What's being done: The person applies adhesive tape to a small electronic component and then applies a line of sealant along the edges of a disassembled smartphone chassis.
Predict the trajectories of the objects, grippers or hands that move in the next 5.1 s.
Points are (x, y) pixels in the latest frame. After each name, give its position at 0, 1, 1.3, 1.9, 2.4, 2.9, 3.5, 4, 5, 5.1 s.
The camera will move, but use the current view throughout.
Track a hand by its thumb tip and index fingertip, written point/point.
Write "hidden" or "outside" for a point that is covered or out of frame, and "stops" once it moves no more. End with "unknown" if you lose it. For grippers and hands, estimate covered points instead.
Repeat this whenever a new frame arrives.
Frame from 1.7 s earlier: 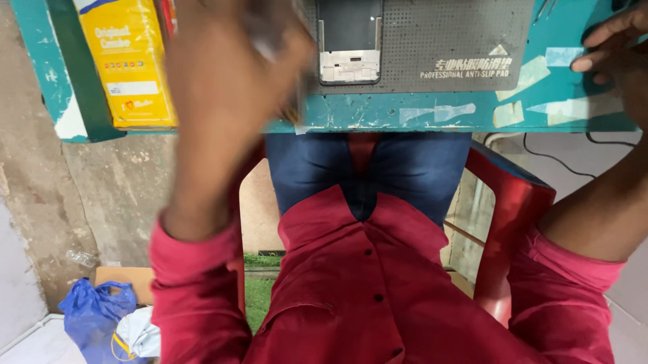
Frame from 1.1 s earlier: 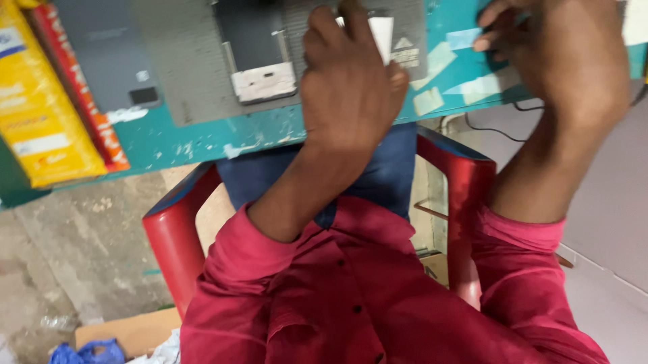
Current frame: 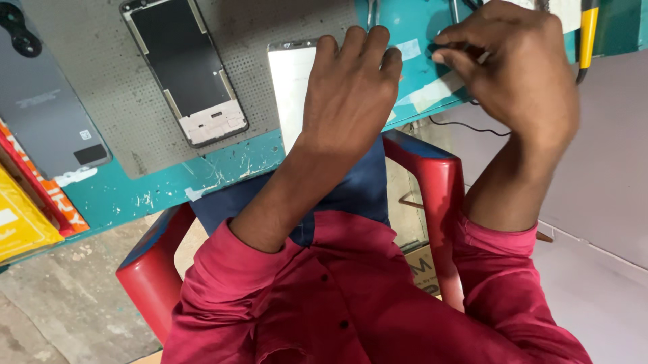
small translucent white tape strip: (408, 50) (408, 50) (408, 50) (408, 50) (408, 50) (408, 50) (408, 50) (419, 44) (417, 32) (427, 37)
small metal blade: hidden (533, 34) (526, 32) (431, 76) (429, 75) (428, 71) (432, 72) (433, 69) (521, 32) hidden
left hand: (385, 74)/(385, 51) (380, 70)/(382, 54) (379, 71)/(383, 56) (381, 69)/(383, 55) (378, 72)/(383, 56) (387, 67)/(392, 55) (395, 62)/(395, 58) (394, 61)/(397, 57) (407, 37)/(396, 35) (415, 41)/(403, 39)
right hand: (439, 57)/(445, 37) (520, 39)/(517, 24) (527, 43)/(540, 21) (454, 82)/(444, 84) (447, 82)/(438, 88) (440, 78)/(436, 86) (450, 75)/(441, 77) (450, 76)/(444, 77) (508, 56)/(529, 19) (469, 73)/(502, 27)

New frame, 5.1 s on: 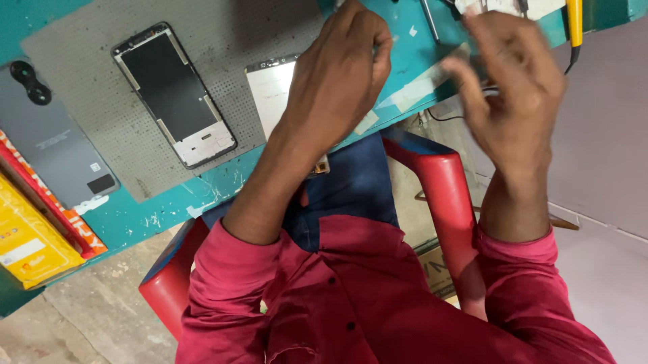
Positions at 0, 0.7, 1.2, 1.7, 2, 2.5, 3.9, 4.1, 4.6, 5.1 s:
small translucent white tape strip: (393, 39) (400, 190) (342, 217) (333, 201) (335, 191) (333, 185) (327, 227) (320, 229) (324, 211) (334, 199)
left hand: (388, 43)/(375, 42) (395, 194)/(397, 181) (338, 210)/(336, 201) (327, 200)/(323, 191) (329, 198)/(325, 187) (331, 199)/(323, 187) (338, 244)/(331, 213) (333, 236)/(326, 215) (327, 213)/(317, 212) (331, 211)/(325, 204)
right hand: (447, 66)/(470, 17) (423, 164)/(429, 162) (366, 197)/(366, 192) (360, 187)/(364, 185) (360, 182)/(363, 181) (360, 180)/(363, 177) (368, 224)/(366, 209) (353, 220)/(355, 192) (337, 227)/(334, 200) (355, 196)/(361, 188)

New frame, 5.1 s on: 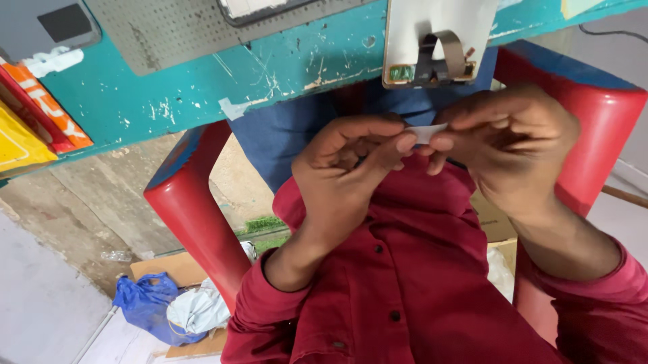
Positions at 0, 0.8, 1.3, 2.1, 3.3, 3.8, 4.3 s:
small translucent white tape strip: (426, 133) (443, 134) (443, 134) (428, 104) (421, 97) (417, 97) (427, 98)
left hand: (401, 146)/(392, 131) (419, 144)/(423, 121) (420, 142)/(421, 119) (404, 119)/(397, 97) (397, 115)/(380, 91) (395, 113)/(376, 105) (402, 111)/(382, 104)
right hand: (446, 130)/(465, 119) (447, 141)/(470, 118) (448, 143)/(459, 120) (452, 114)/(457, 101) (443, 107)/(450, 90) (440, 106)/(444, 91) (453, 107)/(472, 92)

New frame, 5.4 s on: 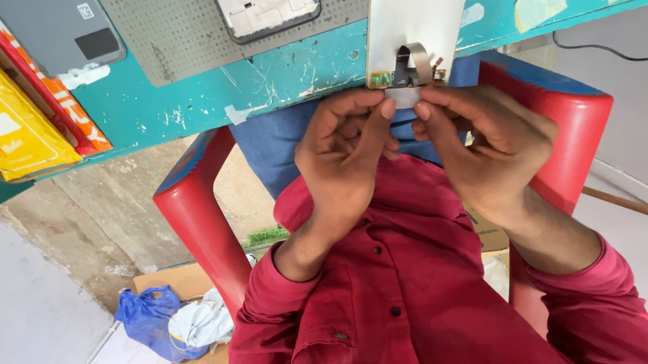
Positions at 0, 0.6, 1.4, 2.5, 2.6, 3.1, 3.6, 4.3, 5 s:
small translucent white tape strip: (403, 97) (405, 98) (417, 107) (409, 99) stops
left hand: (386, 111)/(376, 96) (387, 114)/(382, 94) (384, 129)/(416, 106) (382, 105)/(392, 94) (381, 106)/(391, 95) (379, 106)/(389, 91) (380, 106)/(390, 91) (378, 101)/(397, 94) (376, 107)/(393, 90)
right hand: (419, 102)/(429, 88) (429, 98)/(422, 94) (435, 105)/(434, 107) (429, 92)/(425, 98) (431, 93)/(425, 97) (431, 92)/(425, 93) (432, 89)/(426, 90) (432, 89)/(426, 89) (433, 94)/(429, 96)

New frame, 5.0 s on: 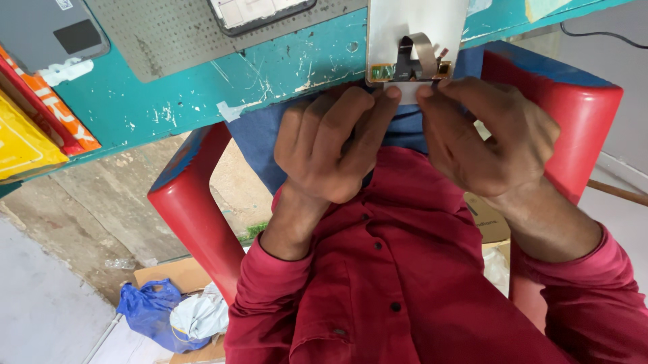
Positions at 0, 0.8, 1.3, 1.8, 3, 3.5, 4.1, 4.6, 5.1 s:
left hand: (374, 102)/(392, 85) (367, 106)/(392, 85) (369, 105)/(392, 83) (365, 105)/(390, 81) (363, 106)/(388, 81) (365, 105)/(390, 81) (371, 103)/(390, 81) (371, 94)/(372, 92) (380, 107)/(380, 96)
right hand: (434, 87)/(430, 90) (431, 85)/(427, 88) (425, 84)/(425, 86) (440, 85)/(430, 75) (440, 85)/(437, 74) (434, 80)/(436, 84) (433, 73)/(432, 80) (439, 74)/(432, 78) (441, 77)/(434, 83)

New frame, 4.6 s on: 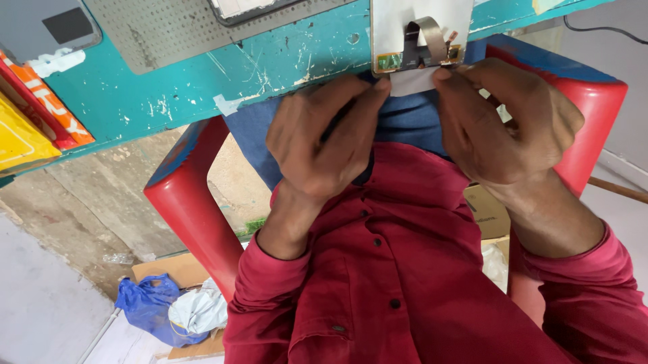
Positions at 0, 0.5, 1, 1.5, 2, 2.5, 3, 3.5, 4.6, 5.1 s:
left hand: (376, 86)/(378, 83) (385, 100)/(385, 88) (383, 94)/(385, 84) (378, 92)/(383, 84) (383, 92)/(385, 84) (383, 92)/(386, 81) (384, 93)/(387, 80) (384, 95)/(386, 82) (389, 93)/(384, 83) (386, 88)/(383, 82)
right hand: (447, 66)/(441, 69) (449, 68)/(442, 75) (442, 66)/(440, 72) (440, 65)/(438, 72) (436, 68)/(438, 73) (452, 65)/(442, 70) (453, 61)/(452, 68) (452, 66)/(446, 66) (446, 73)/(445, 66) (438, 78)/(425, 75)

